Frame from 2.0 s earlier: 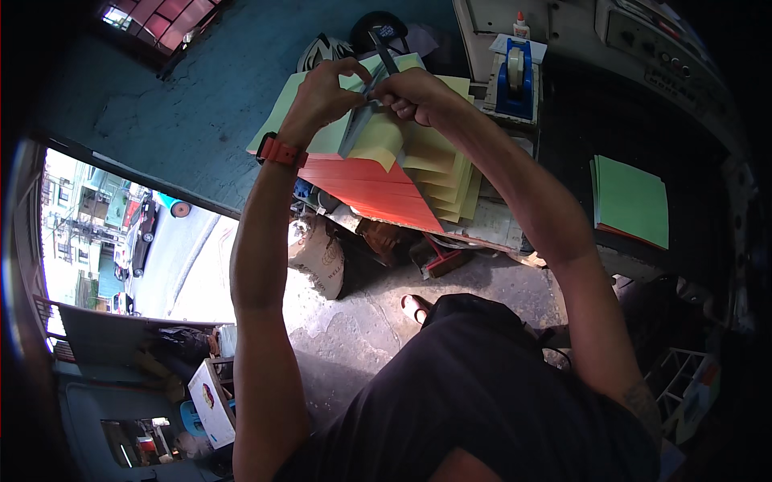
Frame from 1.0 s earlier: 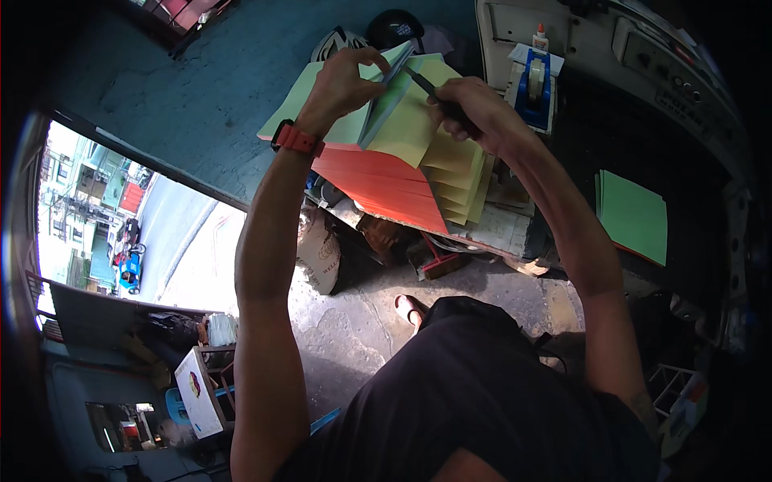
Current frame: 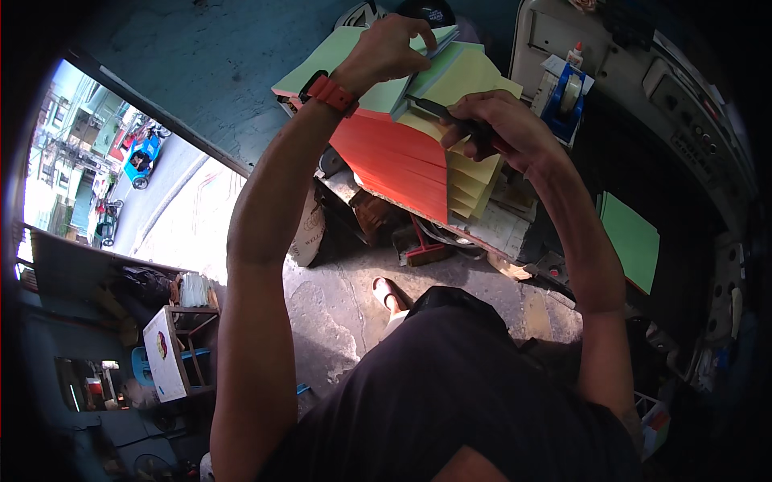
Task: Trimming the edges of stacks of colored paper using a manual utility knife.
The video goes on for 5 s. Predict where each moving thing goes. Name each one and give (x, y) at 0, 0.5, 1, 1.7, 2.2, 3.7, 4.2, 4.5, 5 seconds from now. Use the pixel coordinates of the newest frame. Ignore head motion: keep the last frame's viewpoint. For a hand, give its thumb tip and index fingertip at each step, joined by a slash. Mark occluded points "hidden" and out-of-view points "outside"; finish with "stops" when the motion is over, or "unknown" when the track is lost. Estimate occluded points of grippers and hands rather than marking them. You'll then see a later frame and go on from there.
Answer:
black and red utility knife: (462, 125) (455, 145) (511, 150) (468, 173) (369, 145) (472, 100) (457, 69) (504, 111) (621, 339)
green paper pad with red spine: (350, 69) (375, 72) (375, 72) (375, 72) (375, 72) (387, 72) (378, 69) (394, 92) (493, 224)
left hand: (423, 61)/(431, 42) (294, 72)/(287, 69) (314, 84)/(306, 54) (325, 89)/(345, 75) (332, 80)/(351, 76) (283, 91)/(292, 77) (281, 82)/(290, 68) (271, 134)/(296, 133) (405, 268)/(423, 271)
right hand: (457, 105)/(449, 121) (443, 133)/(434, 141) (504, 138)/(493, 132) (466, 161)/(461, 151) (360, 127)/(365, 127) (445, 108)/(460, 127) (437, 73)/(450, 90) (476, 123)/(485, 126) (598, 339)/(607, 315)

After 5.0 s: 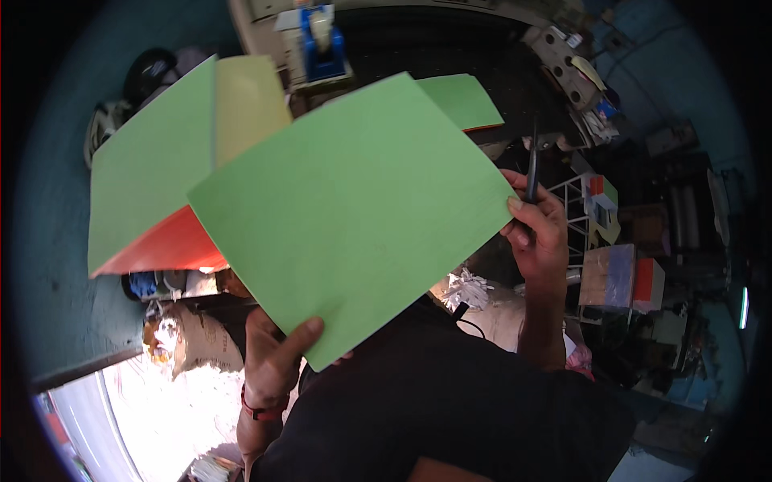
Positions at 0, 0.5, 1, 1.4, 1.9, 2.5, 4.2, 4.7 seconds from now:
black and red utility knife: (532, 183) (535, 102) (501, 117) (496, 115) (508, 116) (470, 133) (444, 127) (458, 132)
green paper pad with red spine: (352, 211) (468, 89) (452, 104) stops
left hand: (320, 317)/(333, 300) (446, 119)/(443, 117) (427, 131)/(415, 126) (438, 140)/(423, 137) (453, 168)/(443, 160) (159, 192)/(137, 149) (176, 121)/(157, 133) (210, 128)/(169, 118)
right hand: (516, 201)/(502, 176) (528, 111)/(522, 103) (496, 123)/(495, 119) (492, 119)/(492, 121) (502, 119)/(507, 118) (459, 123)/(458, 140) (432, 133)/(439, 129) (449, 132)/(454, 126)

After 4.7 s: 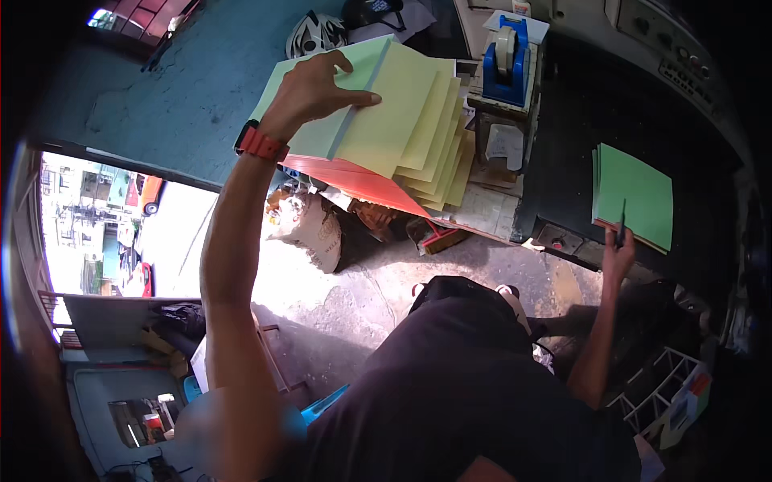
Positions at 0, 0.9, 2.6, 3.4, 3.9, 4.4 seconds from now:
black and red utility knife: (621, 231) (561, 211) (338, 186) (253, 169) (243, 163) (278, 211)
green paper pad with red spine: (320, 102) (306, 106) (315, 105) (315, 105) (315, 105) (299, 105)
left hand: (370, 98)/(343, 70) (341, 85)/(329, 66) (306, 119)/(327, 83) (295, 109)/(327, 83) (288, 126)/(331, 85) (254, 129)/(268, 88)
right hand: (613, 226)/(621, 223) (545, 204)/(556, 195) (331, 179)/(327, 165) (241, 162)/(249, 154) (237, 154)/(240, 158) (277, 215)/(279, 197)

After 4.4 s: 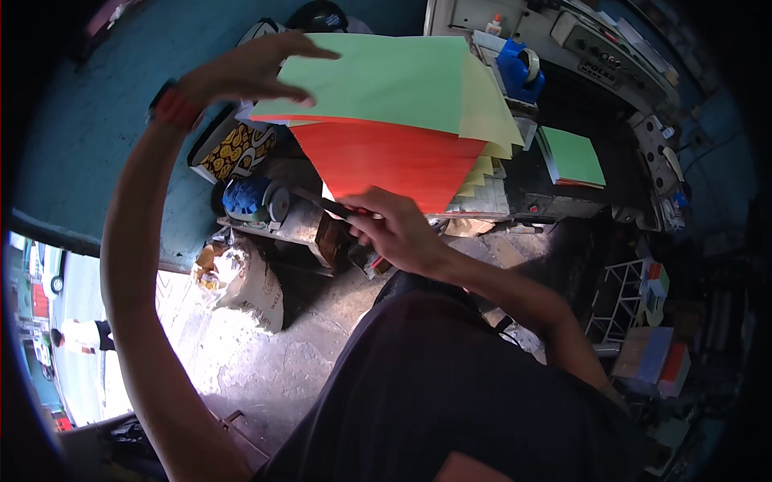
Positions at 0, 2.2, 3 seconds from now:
black and red utility knife: (347, 217) (660, 205) hidden
green paper pad with red spine: (368, 82) (650, 151) (610, 183)
left hand: (303, 104)/(338, 53) (694, 128)/(696, 119) (620, 199)/(624, 193)
right hand: (351, 221)/(342, 199) (664, 182)/(655, 190) (629, 196)/(632, 198)

